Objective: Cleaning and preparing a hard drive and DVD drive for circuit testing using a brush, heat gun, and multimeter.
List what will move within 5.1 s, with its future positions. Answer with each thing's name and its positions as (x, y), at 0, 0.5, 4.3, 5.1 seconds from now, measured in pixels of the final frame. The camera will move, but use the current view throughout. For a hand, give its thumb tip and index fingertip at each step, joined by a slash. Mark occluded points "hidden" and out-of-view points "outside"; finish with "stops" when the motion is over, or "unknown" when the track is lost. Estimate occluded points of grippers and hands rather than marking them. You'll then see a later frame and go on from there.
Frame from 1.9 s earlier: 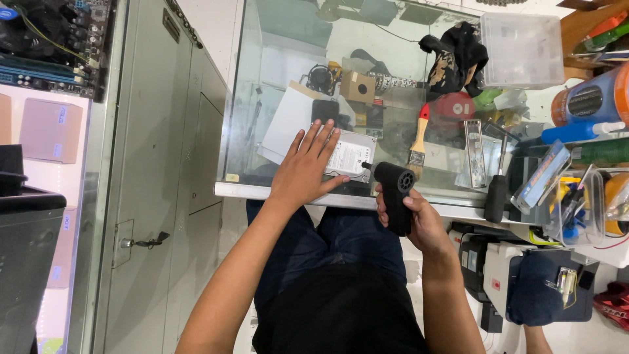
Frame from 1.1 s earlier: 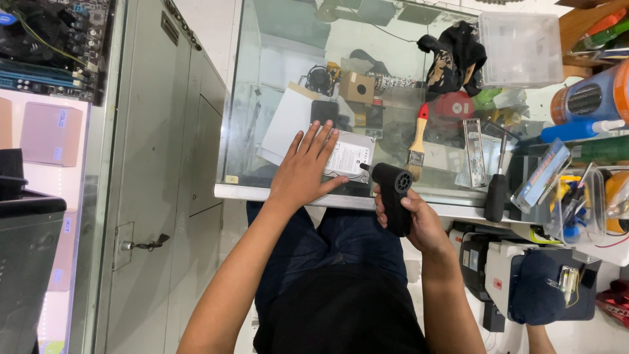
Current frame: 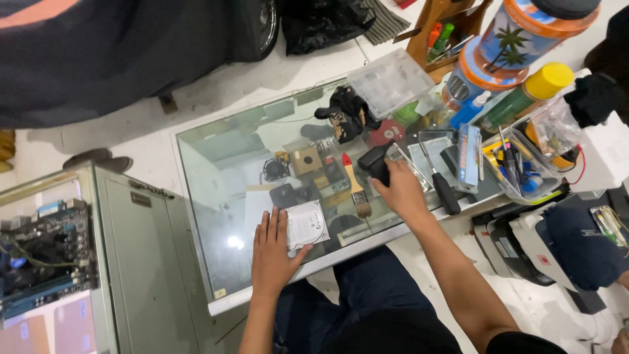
black handheld air blower gun: (375, 164) (376, 150) stops
right hand: (372, 180)/(386, 159) (368, 165)/(384, 149) unknown

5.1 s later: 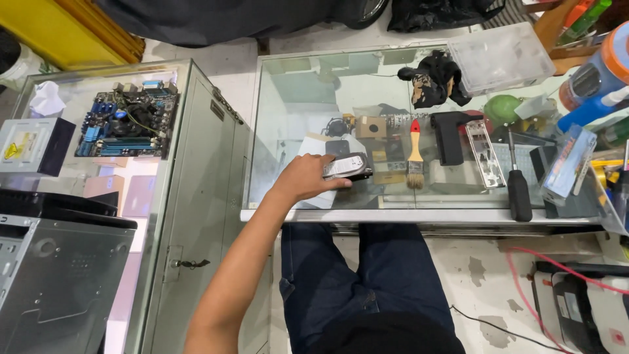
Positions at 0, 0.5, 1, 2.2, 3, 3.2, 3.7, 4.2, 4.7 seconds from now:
3.5-inch hard drive: (346, 167) (333, 149) (331, 163) stops
yellow multimeter with test leads: hidden (570, 282) (461, 247) (389, 178) stops
left hand: (351, 185)/(332, 162) (334, 142)/(324, 154) (319, 156)/(313, 171) (327, 165)/(307, 163) (393, 211)/(379, 174) stops

